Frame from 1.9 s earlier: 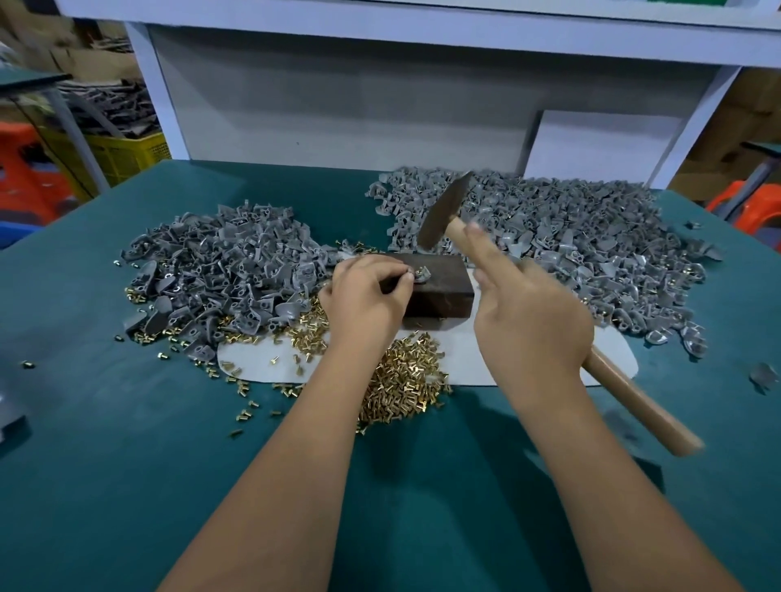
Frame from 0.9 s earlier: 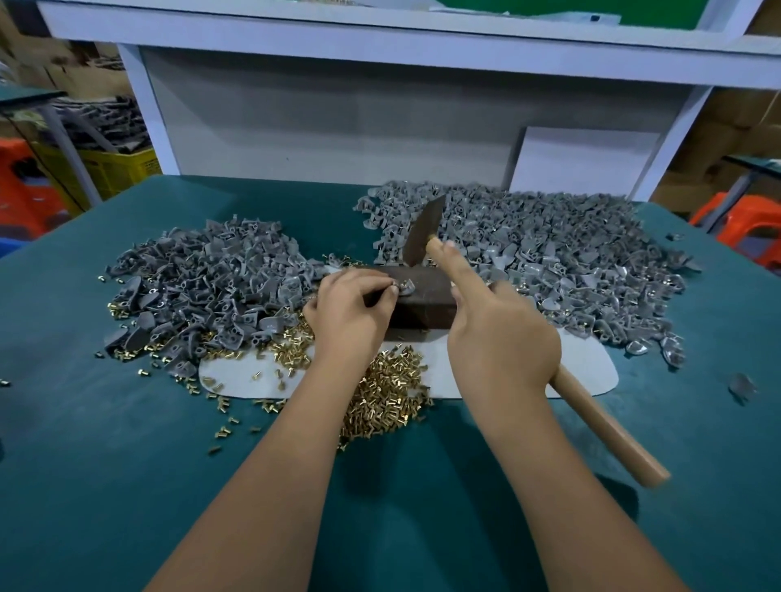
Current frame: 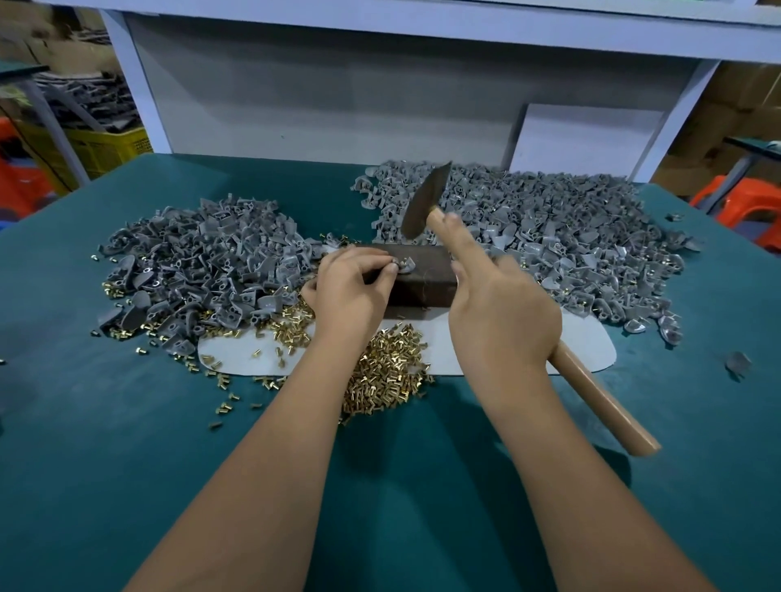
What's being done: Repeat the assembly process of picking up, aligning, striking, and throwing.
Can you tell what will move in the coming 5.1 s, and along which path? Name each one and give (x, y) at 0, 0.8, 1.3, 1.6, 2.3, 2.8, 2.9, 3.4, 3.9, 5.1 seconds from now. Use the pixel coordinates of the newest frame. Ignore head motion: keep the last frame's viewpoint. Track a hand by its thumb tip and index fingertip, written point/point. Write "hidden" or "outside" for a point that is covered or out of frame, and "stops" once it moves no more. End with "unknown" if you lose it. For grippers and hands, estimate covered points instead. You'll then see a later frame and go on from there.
hammer with wooden handle: (527, 320) (534, 299) (533, 297) (534, 306) (526, 313) (533, 286) (532, 272) (557, 324) (567, 354) (567, 354)
small gray plastic clip: (405, 265) (406, 266) (406, 264) (406, 265) (404, 265) (406, 264) (406, 264) (401, 266) (396, 248) (427, 263)
left hand: (391, 260)/(392, 255) (389, 258)/(394, 257) (390, 258)/(391, 256) (390, 257)/(393, 256) (390, 257)/(392, 255) (390, 257)/(389, 253) (389, 256)/(390, 252) (387, 258)/(397, 258) (384, 243)/(392, 241) (414, 269)/(422, 254)
right hand: (461, 278)/(450, 209) (455, 251)/(426, 202) (462, 255)/(430, 200) (465, 261)/(436, 205) (465, 266)/(434, 209) (466, 236)/(445, 182) (480, 222)/(473, 169) (507, 261)/(508, 246) (458, 262)/(451, 233) (440, 259)/(427, 263)

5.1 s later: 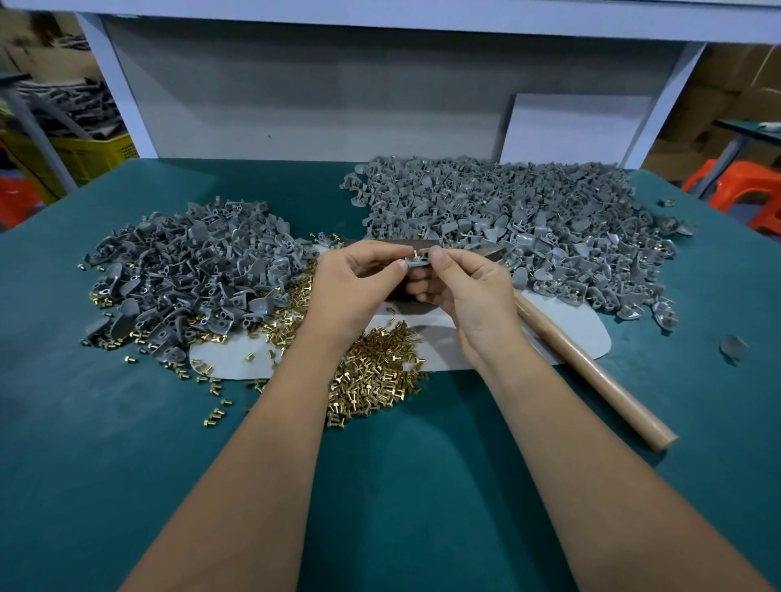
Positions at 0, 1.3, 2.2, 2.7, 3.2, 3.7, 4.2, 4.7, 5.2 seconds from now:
small gray plastic clip: hidden hidden hidden (315, 238) (390, 259) (398, 254) (390, 262) stops
left hand: (404, 266)/(412, 250) (383, 255)/(397, 246) (279, 267)/(295, 253) (319, 238)/(313, 218) (386, 254)/(382, 250) (379, 272)/(392, 244) (380, 262)/(388, 245) (381, 261)/(388, 253) (384, 260)/(391, 255)
right hand: (431, 254)/(417, 258) (449, 243)/(459, 210) (316, 343)/(323, 328) (339, 327)/(331, 326) (435, 244)/(427, 218) (424, 251)/(412, 243) (416, 254)/(407, 253) (419, 247)/(412, 248) (396, 252)/(391, 255)

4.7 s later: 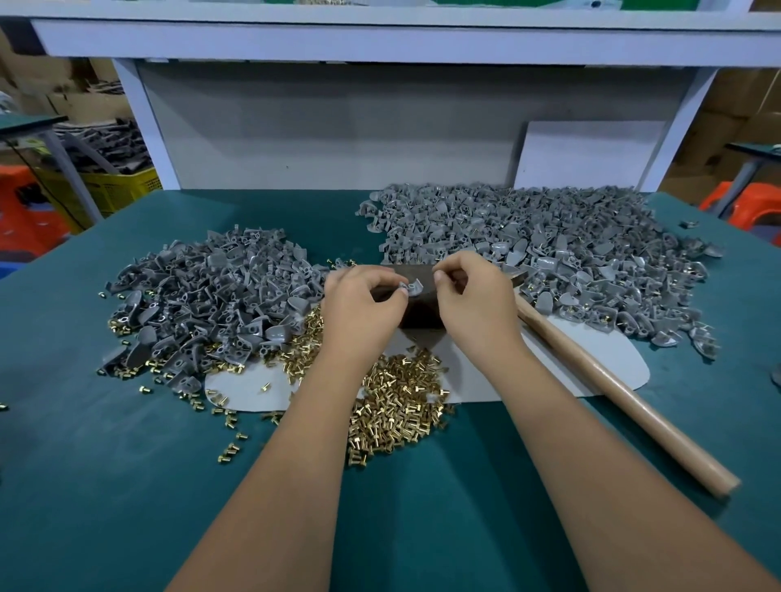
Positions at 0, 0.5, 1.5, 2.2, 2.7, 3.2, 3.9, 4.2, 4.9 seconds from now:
right hand: (439, 272)/(432, 273) (416, 277)/(411, 280) (419, 276)/(414, 280) (422, 278)/(416, 284) (421, 279)/(416, 284) (415, 274)/(413, 280) (444, 261)/(422, 272) (422, 276)/(415, 280) (416, 278)/(412, 281)

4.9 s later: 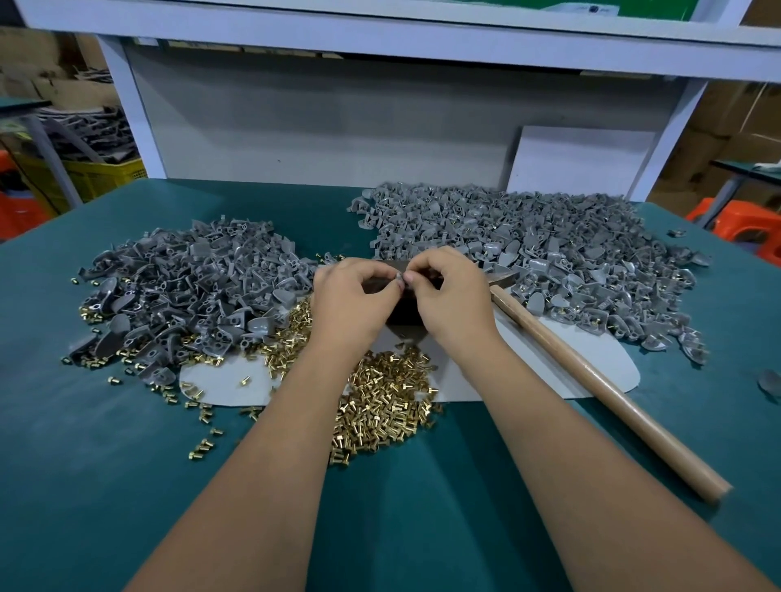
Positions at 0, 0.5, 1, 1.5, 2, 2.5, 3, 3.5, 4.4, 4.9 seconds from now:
hammer with wooden handle: (588, 377) (588, 377) (588, 377) (588, 377) (588, 377) (583, 355) (576, 290) (581, 263) (563, 257) (572, 282)
right hand: (407, 273)/(402, 276) (411, 270)/(403, 279) (407, 275)/(402, 276) (406, 271)/(402, 277) (408, 277)/(400, 279) (534, 310)/(553, 330) (514, 251)/(520, 248) (492, 246)/(464, 206) (489, 258)/(462, 182) (495, 256)/(470, 196)

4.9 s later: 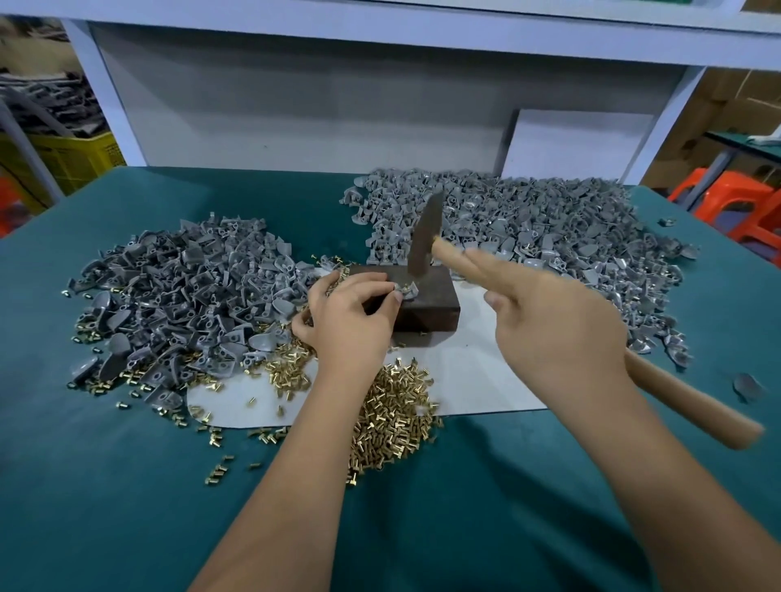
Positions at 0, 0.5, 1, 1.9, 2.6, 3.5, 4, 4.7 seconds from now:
hammer with wooden handle: (571, 327) (572, 374) (567, 378) stops
small gray plastic clip: (408, 290) (402, 288) (394, 288) (399, 289) (375, 265) (395, 289) (401, 298) (401, 285)
left hand: (396, 286)/(397, 286) (390, 280)/(398, 285) (391, 285)/(392, 285) (388, 282)/(393, 288) (362, 265)/(367, 260) (381, 284)/(383, 282) (386, 292)/(387, 291) (388, 280)/(391, 278)
right hand: (494, 276)/(471, 219) (513, 307)/(516, 294) (398, 269)/(404, 278) (489, 275)/(489, 280) (413, 338)/(414, 329) (407, 337)/(418, 336) (438, 293)/(438, 297) (408, 263)/(409, 271)

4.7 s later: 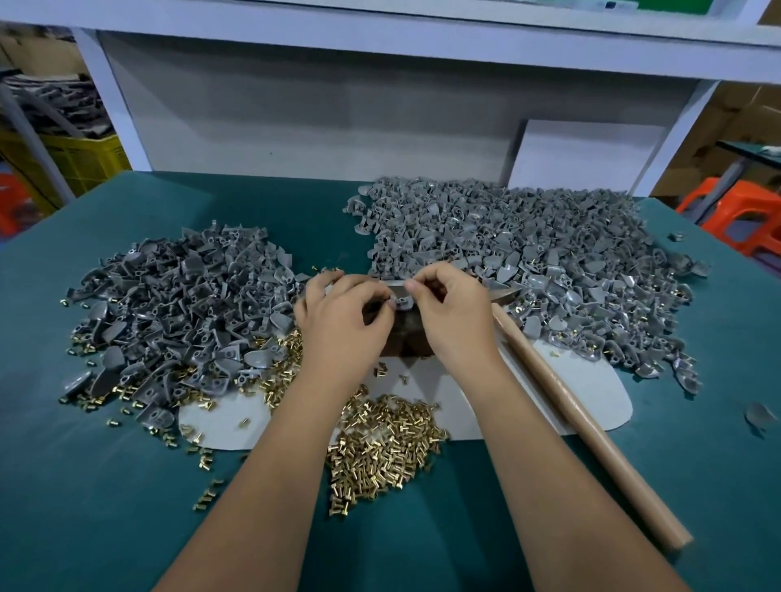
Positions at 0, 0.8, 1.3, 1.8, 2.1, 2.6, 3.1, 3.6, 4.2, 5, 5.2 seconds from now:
right hand: (409, 280)/(409, 288) (414, 294)/(393, 268) (410, 293)/(401, 273) (402, 293)/(401, 295) (413, 287)/(407, 289) (407, 294)/(403, 298) (418, 278)/(403, 284) (404, 294)/(401, 301) (405, 297)/(399, 303) (423, 284)/(406, 283) (424, 285)/(407, 285)

